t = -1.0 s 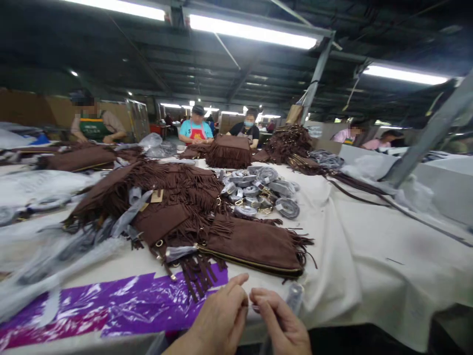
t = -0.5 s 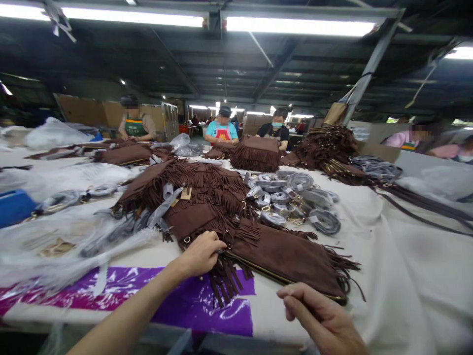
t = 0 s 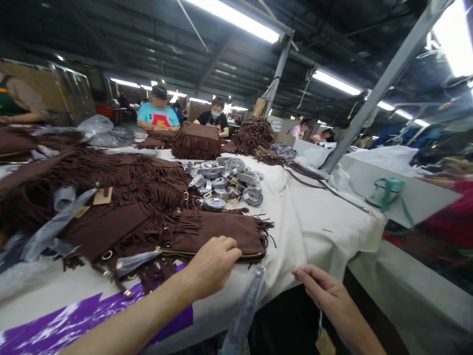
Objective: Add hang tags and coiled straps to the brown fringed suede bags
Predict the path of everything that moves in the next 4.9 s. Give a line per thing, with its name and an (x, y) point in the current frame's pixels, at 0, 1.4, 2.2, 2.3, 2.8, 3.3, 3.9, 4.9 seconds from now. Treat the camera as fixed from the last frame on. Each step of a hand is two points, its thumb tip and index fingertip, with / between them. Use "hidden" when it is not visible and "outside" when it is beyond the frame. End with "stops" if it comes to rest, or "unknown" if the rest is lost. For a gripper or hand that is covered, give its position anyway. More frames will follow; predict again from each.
brown fringed suede bag: (218, 233) (233, 256) (228, 261) (228, 261) (226, 262) (225, 262) (228, 260) (225, 257)
brown paper hang tag with string: (325, 342) hidden hidden outside hidden hidden hidden hidden
left hand: (228, 263)/(234, 265) (255, 319)/(253, 336) (246, 310)/(246, 347) (245, 312)/(245, 351) (244, 322)/(242, 352) (235, 328)/(234, 329) (240, 293)/(240, 311) (248, 304)/(253, 315)
right hand: (297, 273)/(294, 282) (267, 329)/(256, 325) (262, 332)/(253, 350) (262, 330)/(252, 347) (254, 322)/(246, 338) (253, 323)/(244, 337) (256, 324)/(249, 326) (256, 296)/(251, 300)

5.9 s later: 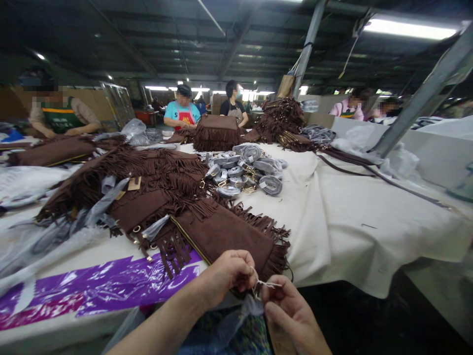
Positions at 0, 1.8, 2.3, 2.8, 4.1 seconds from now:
brown fringed suede bag: (229, 238) (236, 223) (233, 218) stops
left hand: (249, 276)/(250, 272) (216, 255)/(221, 227) (89, 245)/(86, 237) (70, 258)/(80, 259) unknown

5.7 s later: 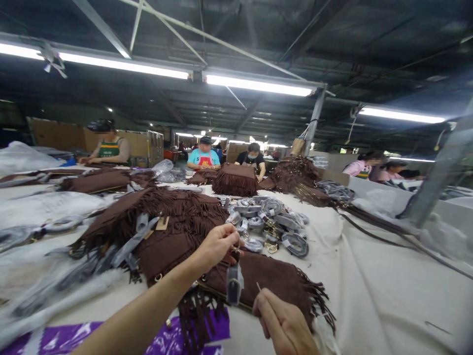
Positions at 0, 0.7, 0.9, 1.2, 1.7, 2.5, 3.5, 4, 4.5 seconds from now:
brown fringed suede bag: (268, 280) (268, 280) (268, 280) (268, 280) (268, 280) (265, 282) (267, 281) (256, 274) (259, 275)
coiled strap in plastic wrap: (234, 283) (232, 332) (234, 336) (239, 354) outside outside outside outside outside
thin plastic loop fastener: (259, 287) (245, 299) (247, 302) (250, 307) (257, 316) (278, 310) hidden hidden hidden
left hand: (244, 235)/(238, 242) (252, 288)/(251, 295) (248, 291)/(251, 302) (253, 330)/(255, 328) (248, 315)/(254, 329) (227, 281)/(224, 286) (230, 251)/(228, 261) (268, 310)/(270, 317) (276, 292)/(294, 293)
right hand: (257, 295)/(256, 323) (246, 305)/(244, 336) (246, 312)/(247, 347) (251, 337)/outside (276, 329)/(262, 328) (281, 321)/(285, 335) (270, 330)/(276, 346) (296, 314)/(303, 332) (296, 308)/(302, 328)

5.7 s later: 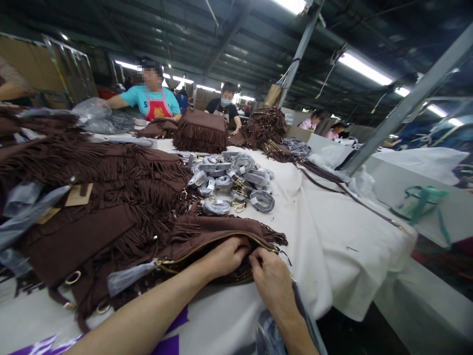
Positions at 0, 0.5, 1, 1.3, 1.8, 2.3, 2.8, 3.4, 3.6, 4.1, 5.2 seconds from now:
brown fringed suede bag: (220, 242) (212, 241) (196, 245) (194, 244) (202, 243) (201, 244) (203, 241) (203, 241) (203, 241) (203, 241) (236, 257)
coiled strap in plastic wrap: (272, 335) (271, 322) (257, 305) (258, 310) (256, 308) (259, 310) (258, 310) (260, 314) (260, 314) (261, 316) (262, 335)
thin plastic loop fastener: hidden hidden (252, 226) (251, 223) (263, 229) (260, 234) (257, 239) hidden hidden hidden hidden
left hand: (246, 251)/(256, 256) (239, 233)/(242, 239) (254, 232)/(250, 235) (259, 232)/(253, 239) (257, 239)/(250, 242) (258, 239)/(251, 242) (255, 238)/(258, 236) (255, 246)/(256, 242) (255, 247)/(256, 242) (250, 250)/(254, 247) (215, 236)/(213, 241)
right hand: (255, 256)/(252, 263) (253, 243)/(248, 244) (259, 215)/(259, 209) (261, 214)/(258, 207) (280, 213)/(272, 212) (263, 231)/(258, 234) (265, 243)/(260, 246) (261, 244)/(256, 251) (260, 244)/(255, 251) (259, 249)/(256, 261) outside/(261, 344)

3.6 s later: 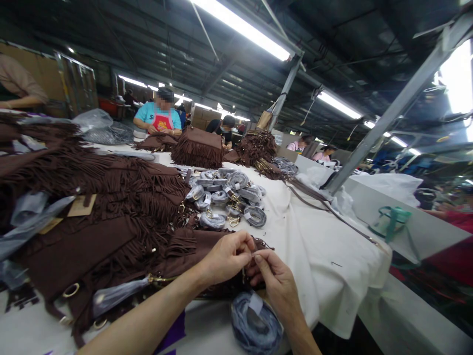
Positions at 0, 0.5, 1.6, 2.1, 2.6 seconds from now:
brown fringed suede bag: (203, 252) (203, 252) (234, 268) (233, 268) (226, 285)
coiled strap in plastic wrap: (256, 321) (256, 325) (257, 346) hidden hidden
left hand: (251, 258)/(251, 254) (246, 261)/(250, 259) (214, 249)/(211, 254) (198, 298)/(211, 285) (136, 291)/(159, 282)
right hand: (256, 255)/(250, 262) (254, 260)/(251, 273) outside (222, 292)/(211, 280) outside

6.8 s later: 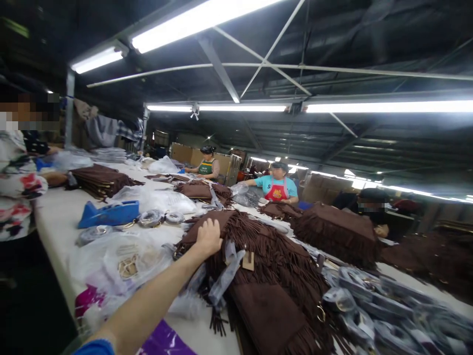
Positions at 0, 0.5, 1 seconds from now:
brown fringed suede bag: (213, 230) (287, 303) outside
left hand: (222, 240)/(224, 234) outside outside

